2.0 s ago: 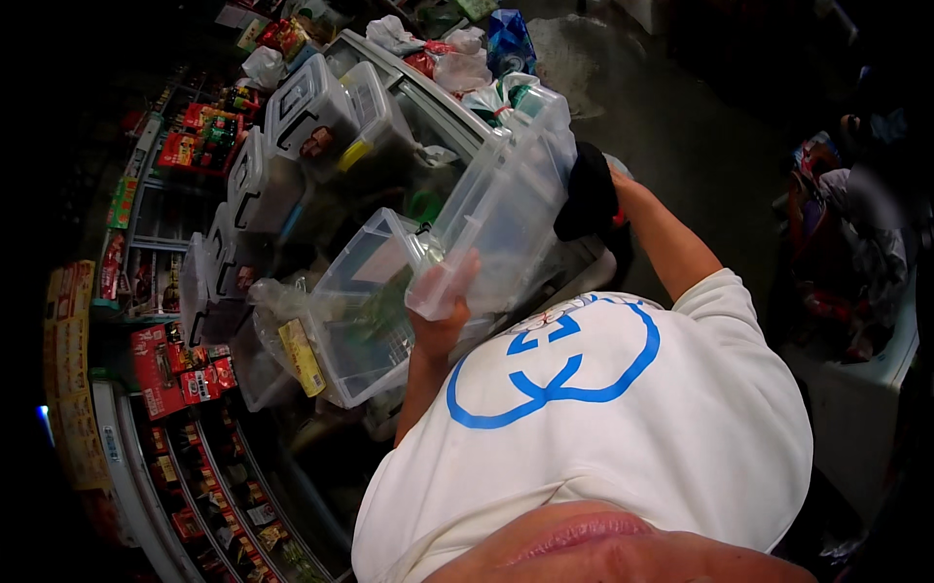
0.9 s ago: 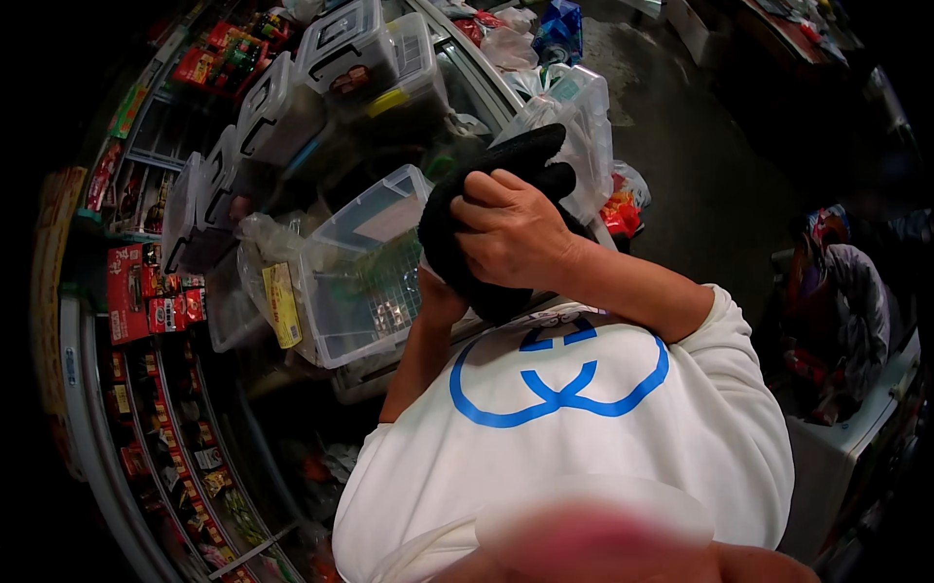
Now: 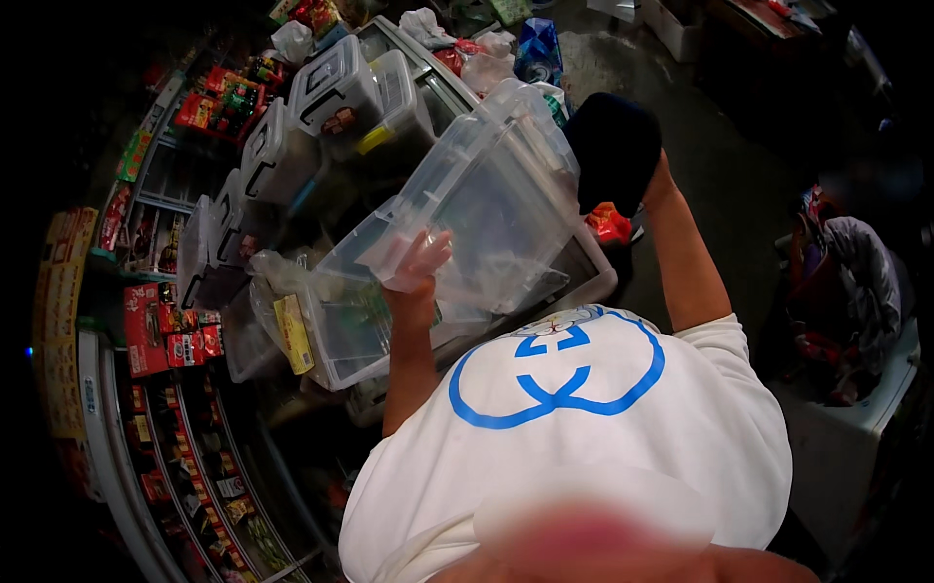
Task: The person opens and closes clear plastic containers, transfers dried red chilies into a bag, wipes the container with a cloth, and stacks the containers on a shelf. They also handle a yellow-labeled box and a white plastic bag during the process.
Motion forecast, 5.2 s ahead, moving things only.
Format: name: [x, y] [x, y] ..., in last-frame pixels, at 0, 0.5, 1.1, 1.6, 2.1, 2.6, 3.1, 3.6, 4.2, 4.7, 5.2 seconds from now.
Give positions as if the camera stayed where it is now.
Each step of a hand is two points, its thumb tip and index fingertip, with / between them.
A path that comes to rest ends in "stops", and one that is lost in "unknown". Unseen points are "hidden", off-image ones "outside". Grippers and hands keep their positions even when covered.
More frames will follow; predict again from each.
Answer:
clear plastic container lid: [482, 208] [510, 204] [551, 246] [619, 211] [646, 156] [569, 223] [568, 221] [605, 206] [574, 246] [562, 221] [565, 215]
dark navy cloth: [613, 150] [591, 128] [639, 158] [565, 199] [577, 197] [643, 152] [631, 147] [567, 191] [600, 172] [622, 158] [646, 174]
left hand: [433, 276]/[402, 233] [457, 292]/[432, 234] [515, 278]/[494, 216] [511, 274]/[498, 250] [511, 277]/[495, 256] [506, 257]/[507, 247] [502, 258]/[500, 252] [495, 260]/[492, 254] [502, 263]/[498, 255] [506, 260]/[501, 255] [497, 260]/[495, 257]
right hand: [633, 121]/[609, 114] [587, 105]/[583, 112] [534, 191]/[553, 187] [472, 255]/[489, 248] [488, 242]/[502, 231] [608, 138]/[615, 141] [605, 134]/[607, 136] [481, 245]/[494, 228] [539, 181]/[561, 183] [614, 112]/[615, 117] [649, 132]/[633, 132]

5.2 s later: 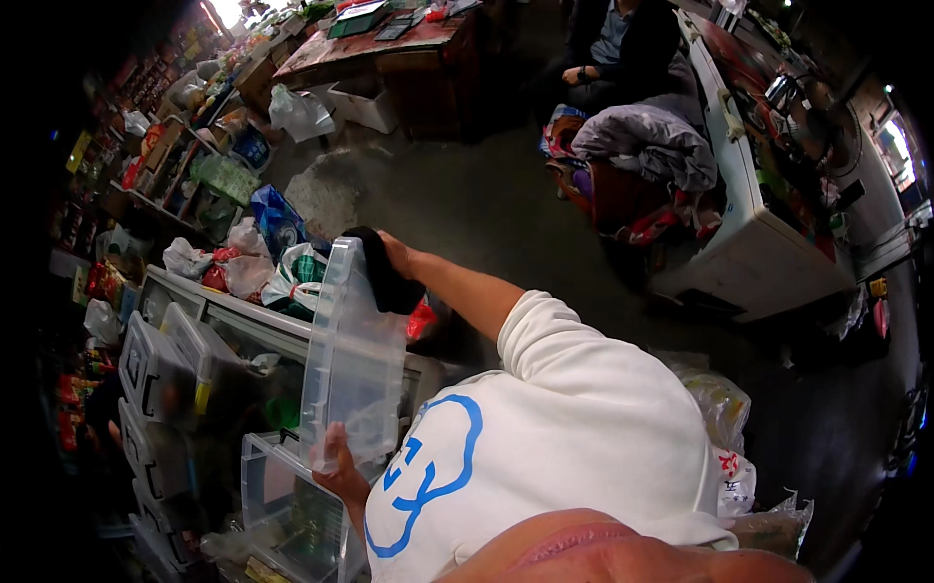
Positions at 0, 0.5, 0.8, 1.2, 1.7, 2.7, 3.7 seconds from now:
clear plastic container lid: [353, 361] [350, 369] [339, 360] [336, 358] [326, 393] [326, 405] [347, 438]
dark navy cloth: [388, 273] [416, 282] [406, 260] [360, 244] [324, 279] [330, 337] [299, 402]
left hand: [337, 434]/[336, 432] [339, 446]/[334, 438] [334, 453]/[314, 441] [328, 480]/[273, 448] [319, 431]/[303, 417] [325, 443]/[316, 436] [323, 461]/[305, 453]
right hand: [364, 240]/[354, 251] [408, 252]/[392, 266] [381, 232]/[382, 247] [321, 222]/[318, 222] [310, 260]/[301, 254] [338, 332]/[329, 331] [272, 411]/[269, 399]

